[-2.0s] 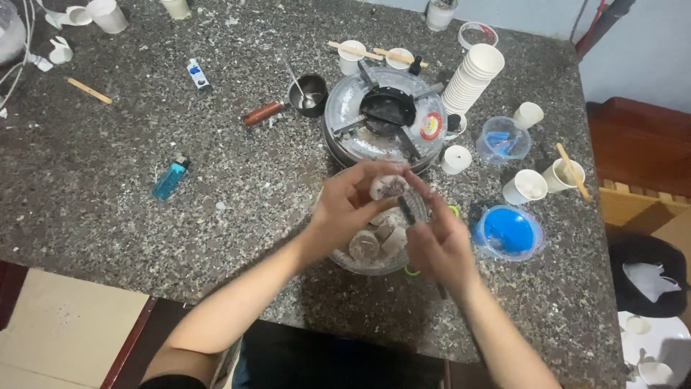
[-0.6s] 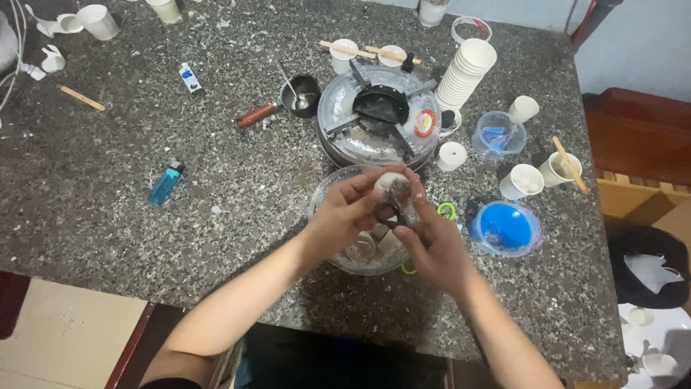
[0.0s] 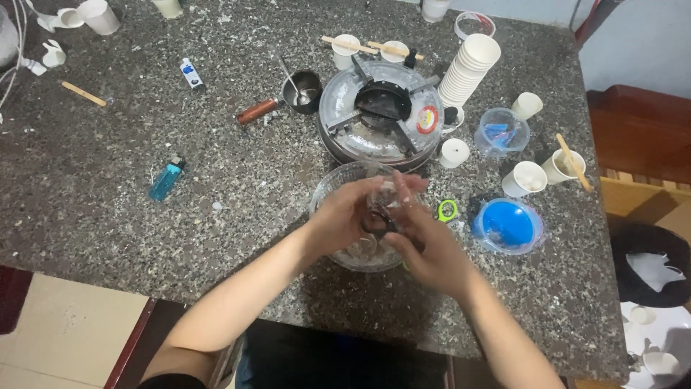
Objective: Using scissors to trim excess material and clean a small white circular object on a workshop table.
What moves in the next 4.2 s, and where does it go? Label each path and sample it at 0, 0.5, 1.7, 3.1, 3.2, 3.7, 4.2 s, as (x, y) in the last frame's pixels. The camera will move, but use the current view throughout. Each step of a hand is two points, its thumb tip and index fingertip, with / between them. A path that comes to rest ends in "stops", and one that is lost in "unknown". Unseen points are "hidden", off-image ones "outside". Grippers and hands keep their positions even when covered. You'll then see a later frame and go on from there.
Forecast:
small white circular piece: (385, 194) (380, 184) (377, 182) (381, 183) stops
black metal scissors: (397, 236) (400, 233) (420, 234) (413, 237) (419, 236) (416, 235) (424, 234)
left hand: (386, 177)/(413, 182) (369, 163)/(408, 163) (361, 165)/(396, 155) (366, 168)/(396, 155) (366, 168)/(397, 155) (375, 174)/(402, 167) (370, 167)/(401, 166)
right hand: (375, 232)/(375, 198) (393, 227)/(397, 179) (419, 209)/(399, 181) (410, 211)/(391, 176) (416, 208)/(396, 175) (415, 209)/(401, 174) (421, 206)/(399, 181)

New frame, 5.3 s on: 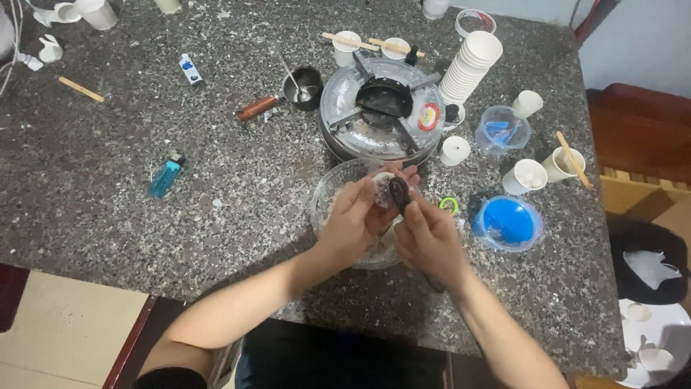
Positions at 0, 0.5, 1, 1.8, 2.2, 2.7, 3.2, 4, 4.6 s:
small white circular piece: (383, 188) (382, 182) (392, 180) (387, 183) (393, 187) (390, 180) (391, 183) (387, 174) (389, 182)
black metal scissors: (416, 232) (424, 231) (433, 226) (442, 233) (445, 233) (425, 231) (440, 232) (434, 231) (418, 232)
left hand: (370, 176)/(400, 162) (366, 174)/(394, 151) (389, 187)/(404, 164) (400, 200)/(401, 162) (394, 204)/(398, 169) (395, 191)/(392, 157) (393, 198)/(394, 163) (392, 185)/(390, 154) (389, 192)/(387, 162)
right hand: (413, 204)/(388, 191) (418, 201)/(397, 213) (427, 199)/(415, 217) (439, 204)/(402, 172) (435, 206)/(400, 194) (422, 205)/(400, 189) (430, 201)/(398, 188) (431, 202)/(405, 188) (415, 206)/(399, 194)

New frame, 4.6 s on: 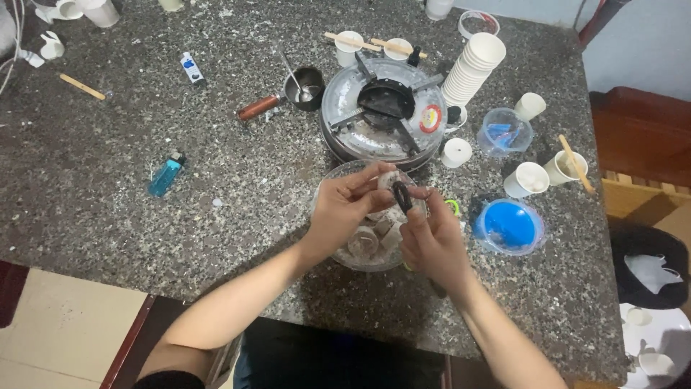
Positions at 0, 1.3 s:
black metal scissors: (419, 234) (404, 232)
left hand: (390, 194)/(388, 164) (371, 181)/(395, 189)
right hand: (416, 208)/(400, 196) (390, 221)/(390, 205)

